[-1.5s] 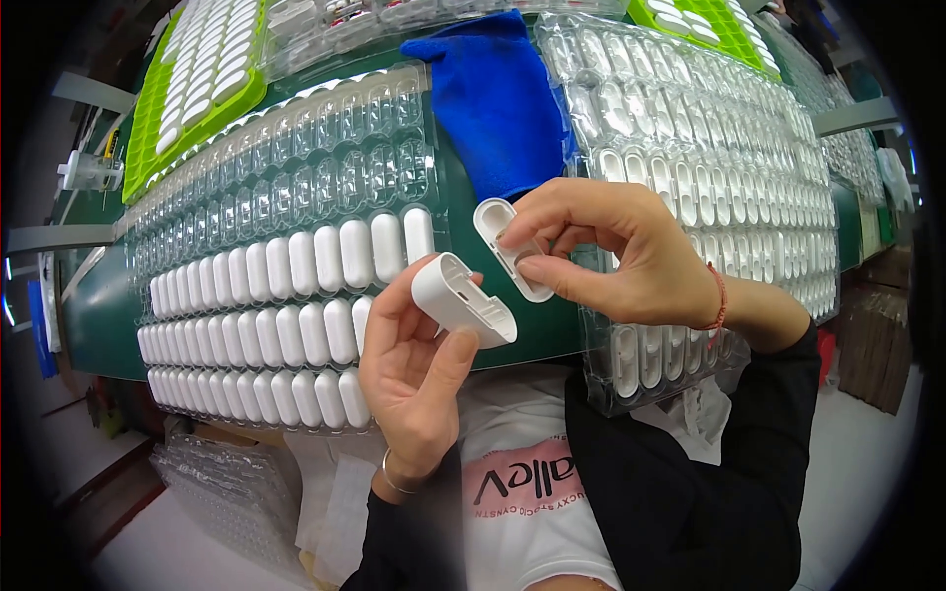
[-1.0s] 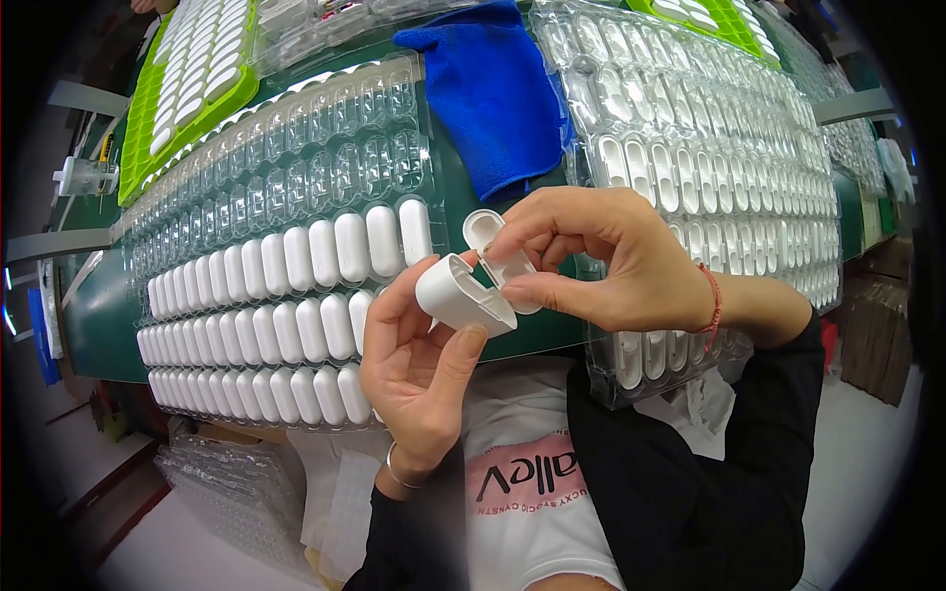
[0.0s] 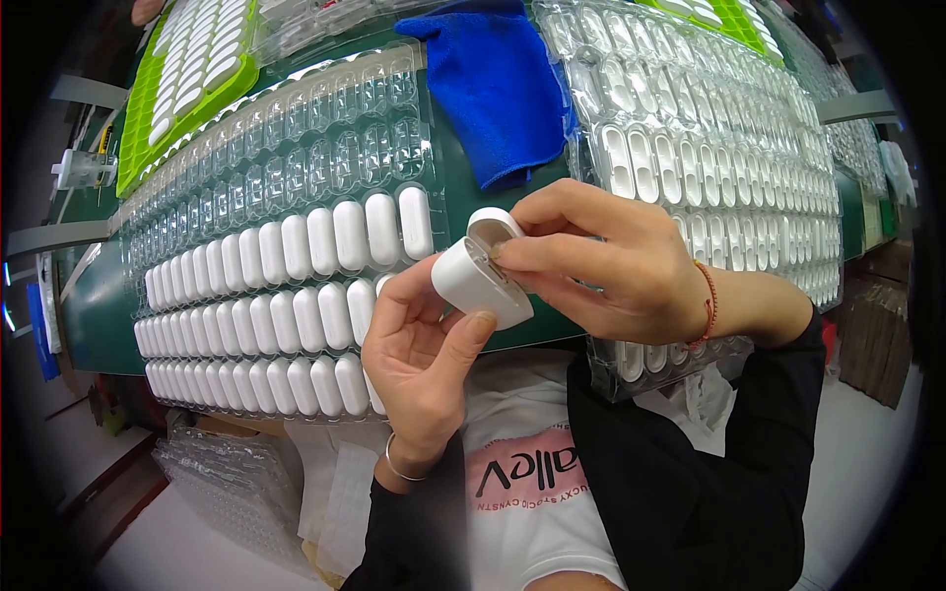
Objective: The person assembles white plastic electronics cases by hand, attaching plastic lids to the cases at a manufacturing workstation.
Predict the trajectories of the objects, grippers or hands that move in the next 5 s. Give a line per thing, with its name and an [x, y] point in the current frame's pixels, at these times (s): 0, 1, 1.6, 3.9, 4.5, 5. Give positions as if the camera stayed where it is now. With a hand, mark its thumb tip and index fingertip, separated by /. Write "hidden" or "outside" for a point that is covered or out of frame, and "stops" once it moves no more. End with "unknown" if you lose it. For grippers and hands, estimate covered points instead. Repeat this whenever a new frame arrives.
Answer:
white earbud case body: [479, 287] [390, 239] outside hidden hidden hidden
white oval case lid: [500, 236] [386, 191] outside hidden hidden hidden
white earbud case body: [151, 288] [151, 288] [151, 288] [442, 282] [462, 286] [449, 285]
white oval case lid: hidden hidden hidden [591, 158] [502, 247] [500, 242]
left hand: [485, 321]/[441, 255] [399, 302]/[369, 263] [295, 333]/[278, 315] [457, 314]/[383, 236] [474, 319]/[408, 240] [459, 317]/[396, 241]
right hand: [531, 270]/[513, 255] [463, 216]/[454, 200] outside [615, 189]/[587, 145] [521, 288]/[494, 239] [522, 274]/[496, 229]

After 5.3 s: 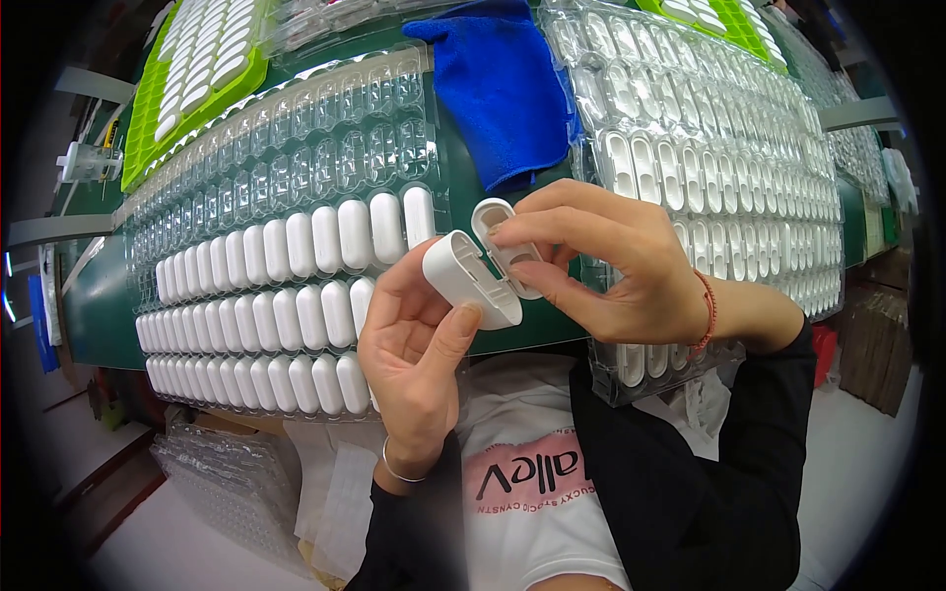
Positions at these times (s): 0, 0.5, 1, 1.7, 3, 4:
white earbud case body: [470, 281] [476, 284] [479, 284] [436, 286] hidden hidden
white oval case lid: [508, 245] [505, 239] [500, 238] [453, 235] hidden hidden
white earbud case body: [161, 281] [161, 281] [161, 281] [161, 281] [165, 275] [347, 301]
left hand: [471, 312]/[427, 240] [481, 314]/[438, 247] [494, 311]/[443, 257] [452, 309]/[431, 267] [164, 285]/[159, 274] [332, 330]/[269, 274]
right hand: [533, 274]/[503, 239] [529, 266]/[505, 236] [532, 268]/[515, 257] [487, 322]/[463, 279] [730, 66]/[723, 55] [795, 77]/[792, 79]

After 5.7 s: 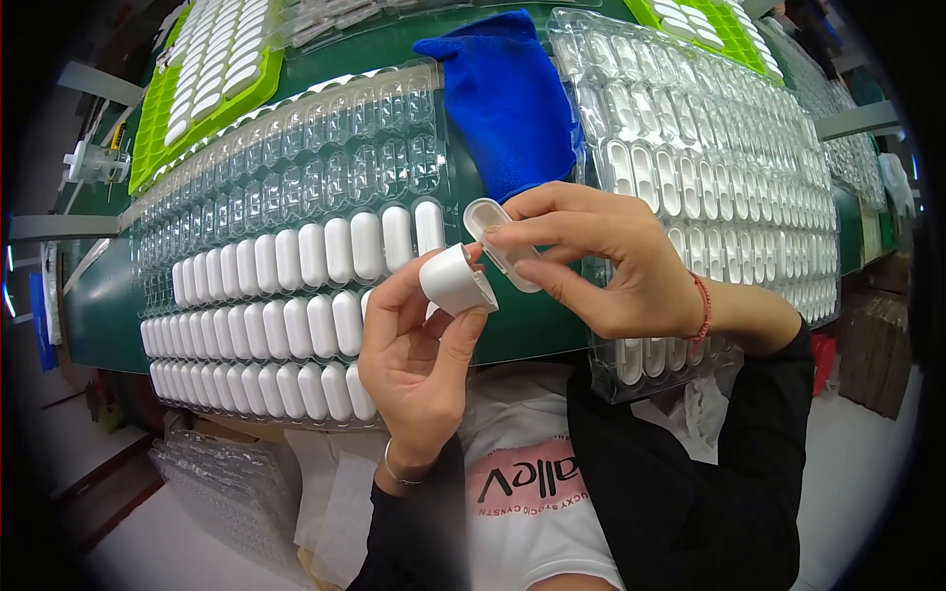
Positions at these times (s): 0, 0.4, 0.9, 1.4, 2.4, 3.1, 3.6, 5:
white earbud case body: [457, 282] [476, 287] [490, 300] [333, 216] outside outside stops
white oval case lid: [503, 244] [502, 242] [500, 251] [328, 179] outside outside stops
white earbud case body: [179, 284] [179, 284] [179, 284] [179, 284] [179, 284] [196, 261] [293, 308] [439, 284]
left hand: [477, 314]/[432, 259] [477, 313]/[453, 258] [495, 328]/[462, 283] [374, 312]/[346, 272] [197, 344]/[192, 334] [191, 297]/[174, 265] [295, 334]/[276, 319] [440, 314]/[402, 254]
right hand: [529, 273]/[503, 243] [531, 272]/[515, 250] [538, 270]/[505, 258] [397, 209]/[370, 190] outside [803, 126]/[800, 123] [802, 128]/[805, 126] [495, 279]/[456, 239]

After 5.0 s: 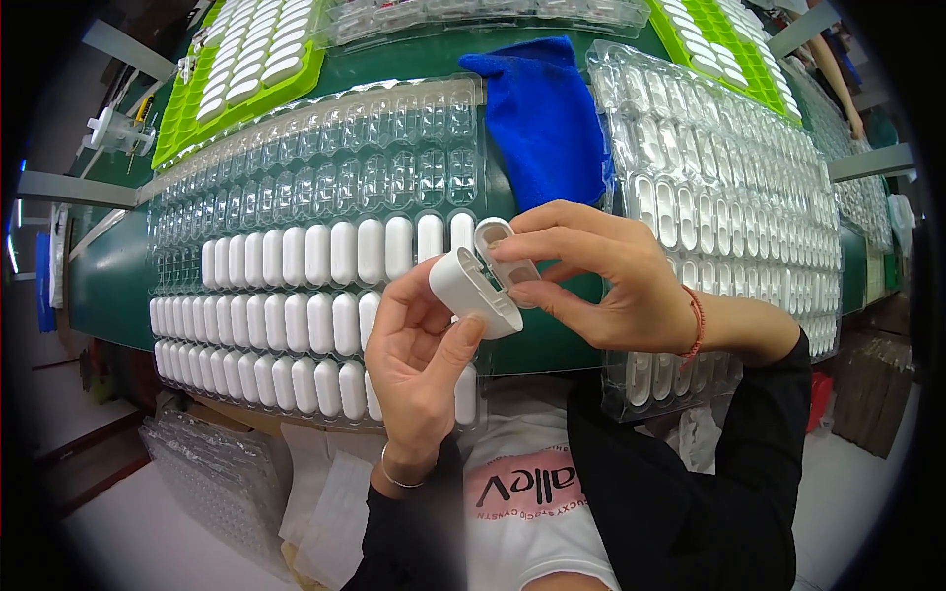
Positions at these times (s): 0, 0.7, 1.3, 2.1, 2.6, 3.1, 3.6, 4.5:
white earbud case body: [473, 294] [461, 311] [458, 301] [480, 298] [480, 327] [457, 296] outside outside
white oval case lid: [507, 257] [504, 269] [505, 266] [495, 253] [497, 281] [469, 255] outside outside
white earbud case body: [208, 263] [208, 263] [208, 263] [208, 263] [208, 263] [208, 263] [208, 263] [196, 243]
left hand: [476, 323]/[443, 262] [469, 338]/[426, 281] [469, 331]/[429, 276] [495, 326]/[451, 277] [489, 354]/[459, 300] [471, 329]/[442, 283] [368, 333]/[352, 309] [198, 260]/[183, 239]
right hand: [530, 295]/[501, 254] [523, 308]/[501, 268] [522, 303]/[502, 263] [536, 293]/[508, 268] [542, 293]/[502, 288] [508, 311]/[495, 284] outside [826, 197]/[825, 193]

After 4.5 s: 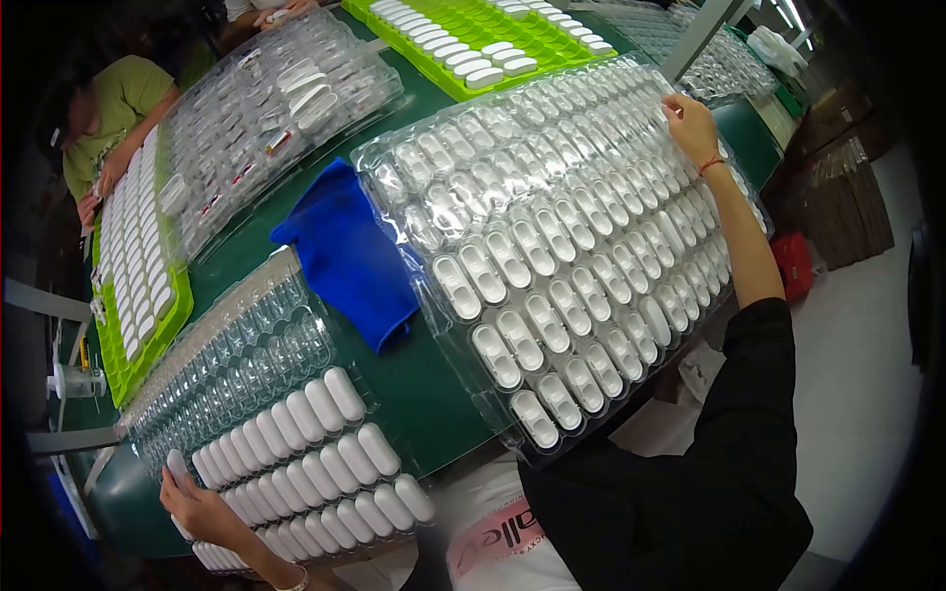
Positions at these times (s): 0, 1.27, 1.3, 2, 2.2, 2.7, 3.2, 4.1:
white earbud case body: [177, 468] [361, 451] [360, 451] [357, 461] [360, 460] [357, 458] [368, 435] [358, 434]
white oval case lid: hidden [362, 348] [360, 360] [359, 427] [358, 426] [357, 417] [354, 404] [337, 411]
left hand: [185, 480]/[167, 469] [365, 476]/[321, 439] [364, 475]/[321, 439] [364, 486]/[320, 457] [363, 484]/[322, 455] [359, 483]/[320, 453] [368, 464]/[329, 439] [364, 468]/[331, 446]
right hand: [664, 106]/[662, 102] [378, 381]/[349, 354] [375, 393]/[346, 365] [379, 455]/[347, 438] [376, 453]/[346, 438] [376, 442]/[342, 430] [384, 430]/[352, 428] [377, 440]/[350, 431]

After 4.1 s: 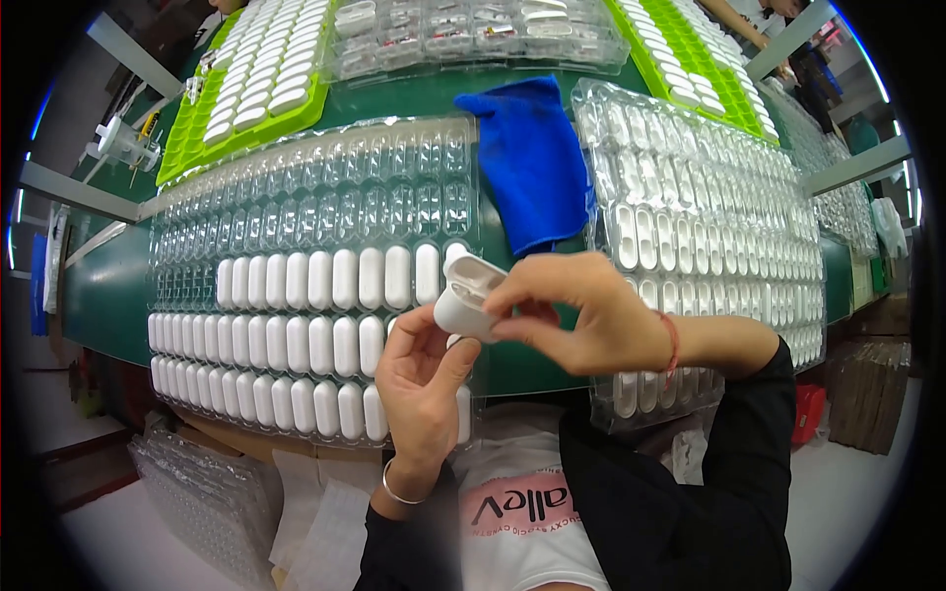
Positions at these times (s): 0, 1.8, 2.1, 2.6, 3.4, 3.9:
white earbud case body: [466, 315] [597, 35] [597, 35] [597, 35] hidden hidden
white oval case lid: [476, 276] [595, 21] [595, 21] [595, 21] hidden hidden
white earbud case body: [225, 282] [314, 299] [327, 333] [445, 347] [483, 356] [489, 352]
white oval case lid: hidden hidden hidden [687, 201] [538, 315] [530, 330]
left hand: [472, 348]/[444, 308] [302, 320]/[293, 294] [320, 350]/[311, 325] [460, 360]/[435, 325] [500, 381]/[474, 340] [501, 378]/[476, 335]
right hand: [512, 323]/[497, 299] [814, 227]/[813, 224] [794, 217]/[797, 217] [704, 217]/[697, 206] [545, 320]/[508, 271] [541, 353]/[501, 296]

